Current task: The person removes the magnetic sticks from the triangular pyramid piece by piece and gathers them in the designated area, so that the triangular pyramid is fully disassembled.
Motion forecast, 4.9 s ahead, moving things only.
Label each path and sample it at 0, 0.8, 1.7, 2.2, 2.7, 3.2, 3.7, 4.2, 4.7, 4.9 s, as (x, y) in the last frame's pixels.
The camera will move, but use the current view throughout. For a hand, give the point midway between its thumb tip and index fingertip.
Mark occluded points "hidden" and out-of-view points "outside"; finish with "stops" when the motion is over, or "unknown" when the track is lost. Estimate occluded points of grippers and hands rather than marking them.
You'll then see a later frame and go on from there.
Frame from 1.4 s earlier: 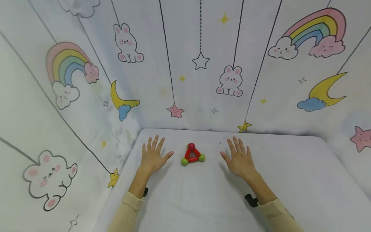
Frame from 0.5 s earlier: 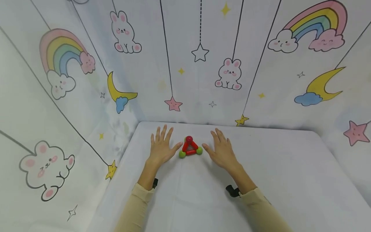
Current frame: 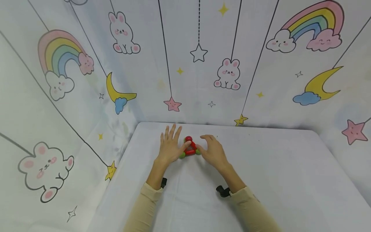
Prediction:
red magnetic ball: (188, 139) (187, 139) (187, 139) (185, 138) (179, 136) (173, 138) (171, 142) (171, 147) stops
red magnetic stick: hidden hidden hidden (184, 145) (181, 146) (179, 147) (178, 149) (178, 152) stops
left hand: (186, 134) (191, 140) (191, 140) (188, 138) (181, 136) (176, 138) (173, 141) (172, 147) (170, 143) (171, 143)
right hand: (200, 142) (193, 145) (193, 144) (195, 143) (199, 142) (205, 140) (211, 143) (216, 150) (215, 147) (209, 143)

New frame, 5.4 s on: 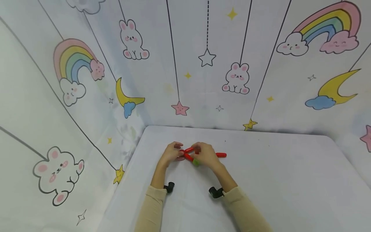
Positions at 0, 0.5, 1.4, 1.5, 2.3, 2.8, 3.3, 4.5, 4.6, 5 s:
red and green magnetic stick structure: (198, 154) (209, 154) (210, 154) (210, 154) (212, 155) (214, 154) (215, 155) (205, 155) stops
red magnetic ball: (182, 153) (183, 153) (185, 154) (183, 153) (177, 147) (174, 143) (174, 139) stops
left hand: (184, 150) (186, 151) (186, 151) (184, 149) (178, 143) (175, 140) (175, 136) (170, 133) (169, 133) (172, 136)

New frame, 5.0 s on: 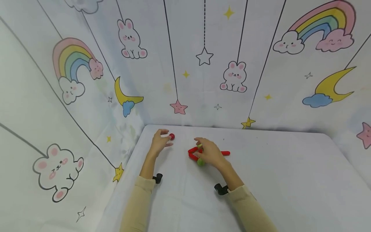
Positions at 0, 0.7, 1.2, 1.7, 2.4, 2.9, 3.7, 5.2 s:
red magnetic stick: (193, 157) (193, 157) (193, 158) (193, 157) (193, 159) (193, 159) (179, 148) (168, 144)
left hand: (170, 134) (188, 145) (193, 149) (193, 149) (192, 152) (191, 152) (174, 143) (165, 139)
right hand: (195, 147) (197, 155) stops

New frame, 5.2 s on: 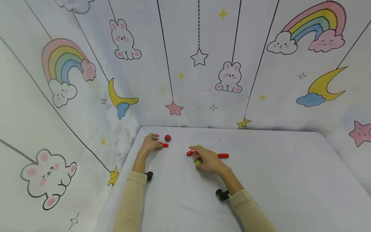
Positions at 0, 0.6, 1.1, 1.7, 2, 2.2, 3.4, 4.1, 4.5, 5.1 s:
red magnetic stick: (191, 152) (191, 152) (191, 152) (191, 152) (192, 153) (193, 153) (190, 151) (175, 148) (168, 146) (164, 148)
left hand: (161, 141) (162, 140) (175, 142) (189, 149) (190, 150) (192, 151) (187, 147) (171, 143) (164, 142) (159, 144)
right hand: (194, 158) (195, 153) (199, 144) (198, 145) (199, 145) stops

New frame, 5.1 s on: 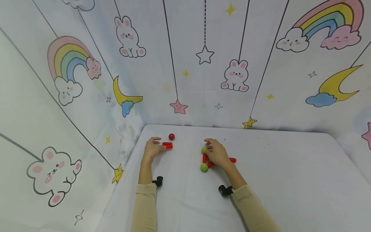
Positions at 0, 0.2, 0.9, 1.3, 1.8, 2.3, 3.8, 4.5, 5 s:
red and green magnetic stick structure: (209, 160) (209, 160) (209, 161) (209, 161) (209, 160) (207, 160) (202, 160) stops
green magnetic ball: (204, 168) (204, 168) (204, 168) (204, 168) (204, 168) (204, 168) (197, 166) (190, 159) (184, 146)
left hand: (163, 143) (162, 144) (161, 145) (160, 142) (163, 138) (175, 138) (200, 157) (191, 153) (184, 141)
right hand: (205, 146) (205, 146) (205, 147) (204, 147) (206, 154) (204, 159) (198, 159) stops

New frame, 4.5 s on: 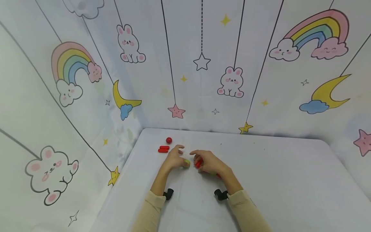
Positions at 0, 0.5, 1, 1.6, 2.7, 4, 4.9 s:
red and green magnetic stick structure: (199, 164) (198, 164) (198, 165) (198, 165) (198, 165) (207, 168) (210, 169)
green magnetic ball: (187, 162) (181, 149) (176, 143) (177, 142) (177, 143) hidden (176, 143)
left hand: (187, 156) (181, 144) (176, 139) (177, 139) (177, 140) (192, 147) (205, 166)
right hand: (195, 163) (194, 164) (194, 165) (194, 165) (194, 166) (205, 161) (208, 163)

